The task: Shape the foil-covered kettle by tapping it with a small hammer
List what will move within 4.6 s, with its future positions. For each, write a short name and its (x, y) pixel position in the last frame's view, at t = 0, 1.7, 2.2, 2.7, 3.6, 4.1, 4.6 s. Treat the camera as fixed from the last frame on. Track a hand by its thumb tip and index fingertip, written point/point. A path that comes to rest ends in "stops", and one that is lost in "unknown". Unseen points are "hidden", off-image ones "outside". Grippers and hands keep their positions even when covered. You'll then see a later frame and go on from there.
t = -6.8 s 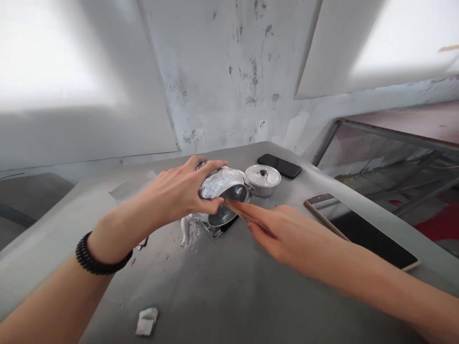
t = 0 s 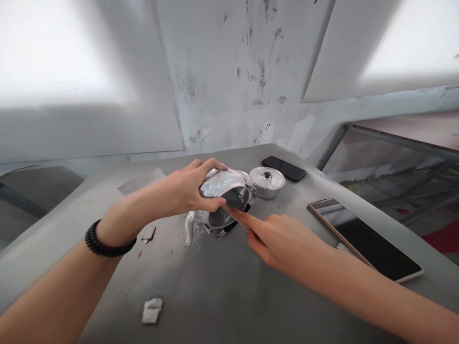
small wooden-handled tool: (242, 220) hidden hidden (254, 235) (253, 233) (253, 232) (256, 227)

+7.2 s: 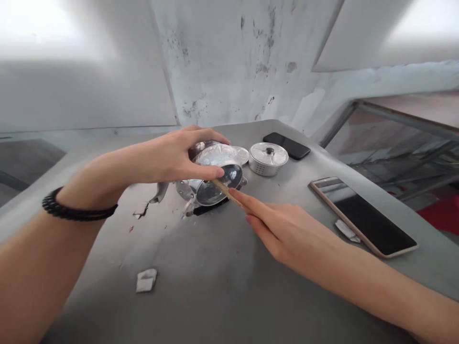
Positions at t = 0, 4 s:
small wooden-handled tool: (237, 201) (231, 210)
right hand: (261, 222)/(229, 184) (259, 234)/(224, 190)

